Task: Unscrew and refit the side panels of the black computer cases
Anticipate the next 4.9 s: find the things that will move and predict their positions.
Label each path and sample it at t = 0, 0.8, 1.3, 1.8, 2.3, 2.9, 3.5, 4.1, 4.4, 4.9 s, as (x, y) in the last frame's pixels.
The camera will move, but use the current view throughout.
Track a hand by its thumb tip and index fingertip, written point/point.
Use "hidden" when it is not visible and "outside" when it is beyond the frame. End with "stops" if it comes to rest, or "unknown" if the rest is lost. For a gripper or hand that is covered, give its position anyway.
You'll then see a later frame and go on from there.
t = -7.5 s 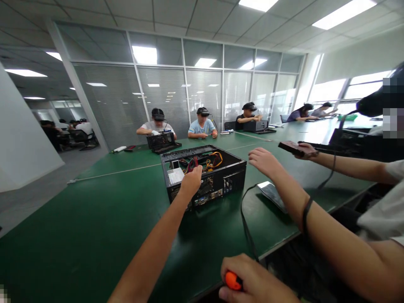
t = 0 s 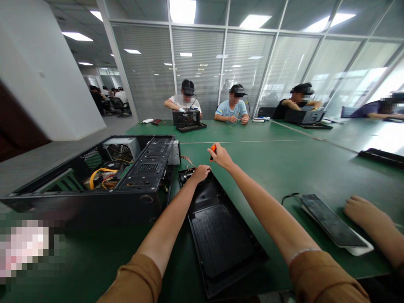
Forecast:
orange-handled screwdriver: (213, 152) (213, 151) (214, 153) (216, 150) (244, 273) (221, 249) (198, 180) (198, 164) (196, 159) (198, 174)
black computer case with orange cables: (104, 183) (104, 183) (104, 183) (104, 183) (104, 183) (108, 179) (139, 150) (149, 139) (152, 135) (154, 133)
solid black case panel: (218, 231) (219, 231) (219, 233) (218, 230) (213, 263) (203, 220) (197, 159) (197, 147) (196, 143) (198, 149)
left hand: (210, 171)/(212, 172) (210, 171)/(212, 172) (210, 171)/(212, 172) (210, 170)/(212, 170) (136, 219)/(147, 205) (91, 185)/(95, 178) (139, 144)/(140, 142) (152, 133)/(152, 133) (155, 131)/(155, 130) (156, 136)/(157, 136)
right hand: (210, 150)/(212, 149) (208, 151)/(211, 148) (209, 151)/(213, 149) (212, 151)/(214, 151) (239, 281)/(236, 261) (216, 256)/(219, 247) (196, 183)/(199, 180) (195, 165)/(198, 163) (195, 159)/(197, 158) (197, 174)/(198, 176)

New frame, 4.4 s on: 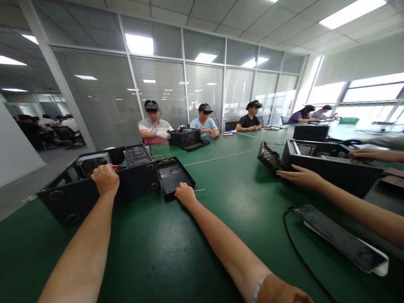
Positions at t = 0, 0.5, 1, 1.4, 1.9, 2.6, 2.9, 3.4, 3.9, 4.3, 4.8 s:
orange-handled screwdriver: (177, 194) (184, 219) (187, 290) (193, 289) (189, 299) stops
left hand: (113, 169)/(113, 168) (114, 177)/(117, 177) (170, 298)/(174, 286) outside outside outside outside outside outside outside outside
right hand: (176, 195)/(179, 192) (183, 220)/(184, 220) (186, 295)/(189, 287) (191, 299)/(193, 286) outside/(188, 295) outside/(191, 295) outside/(191, 294) outside/(191, 295) outside/(190, 296) outside/(189, 297) outside/(188, 296)

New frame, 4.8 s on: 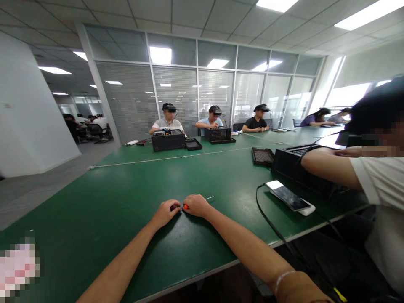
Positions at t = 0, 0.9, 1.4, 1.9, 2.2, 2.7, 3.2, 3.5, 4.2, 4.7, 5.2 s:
orange-handled screwdriver: (186, 206) (186, 206) (186, 207) (186, 207) (186, 207) (186, 205) (186, 207) (186, 207) (186, 207) (187, 206) (166, 237)
left hand: (181, 208)/(181, 208) (180, 209)/(181, 209) (180, 209)/(181, 209) (180, 209)/(181, 209) (180, 209)/(181, 209) (180, 210)/(181, 209) (180, 209)/(181, 209) (180, 209)/(181, 209) (180, 209)/(181, 209) (181, 209)/(182, 208) (166, 194)/(167, 192)
right hand: (183, 209)/(186, 207) (184, 209)/(186, 207) (184, 209)/(186, 207) (184, 209)/(186, 207) (184, 209)/(186, 207) (184, 209)/(186, 207) (184, 209)/(186, 207) (184, 209)/(186, 207) (183, 210)/(186, 208) (182, 211)/(186, 206) (161, 245)/(163, 236)

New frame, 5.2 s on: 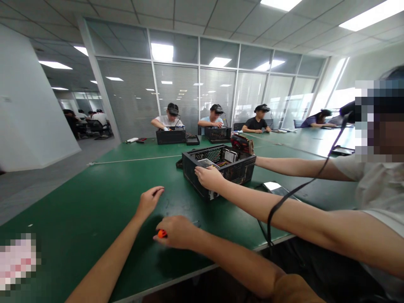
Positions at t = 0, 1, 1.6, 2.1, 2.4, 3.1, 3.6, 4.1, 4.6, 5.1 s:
orange-handled screwdriver: (163, 234) (273, 247) (234, 170) (189, 165) (191, 172) (207, 199) (202, 221) (202, 173) (186, 160) (186, 163)
black computer case with mesh vents: (218, 169) (218, 169) (159, 194) (148, 188) (134, 196) (109, 193) stops
perforated black case panel: (179, 164) (179, 164) (179, 164) (186, 157) (191, 163) (197, 182) (195, 200) (195, 211) stops
left hand: (164, 192)/(165, 190) (215, 162)/(216, 162) (128, 165)/(130, 165) (134, 200)/(139, 187) (104, 200)/(107, 185) (116, 184)/(120, 181) (180, 179)/(180, 176) stops
right hand: (158, 241)/(161, 232) (257, 241)/(251, 233) (231, 171)/(234, 173) (190, 166)/(188, 164) (193, 172)/(192, 172) (203, 202)/(203, 202) (185, 230)/(184, 227) (195, 169)/(201, 175) (182, 157)/(186, 162) (183, 159)/(187, 163)

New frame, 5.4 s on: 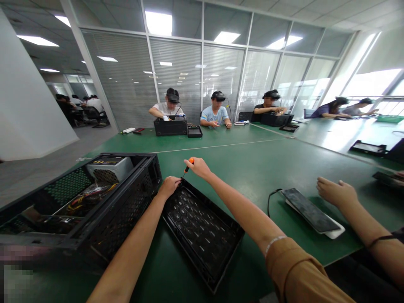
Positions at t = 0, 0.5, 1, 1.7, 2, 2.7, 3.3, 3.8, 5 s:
orange-handled screwdriver: (189, 165) (190, 165) (186, 164) (178, 163) (178, 164) (178, 166) (178, 165) (177, 164) (179, 161)
right hand: (185, 161)/(190, 166) (186, 160)/(191, 165) (181, 161)/(187, 165) (171, 161)/(178, 164) (173, 159)/(179, 164) (171, 162)/(176, 162) (173, 157)/(177, 161) (167, 163)/(176, 161) (175, 158)/(179, 159)

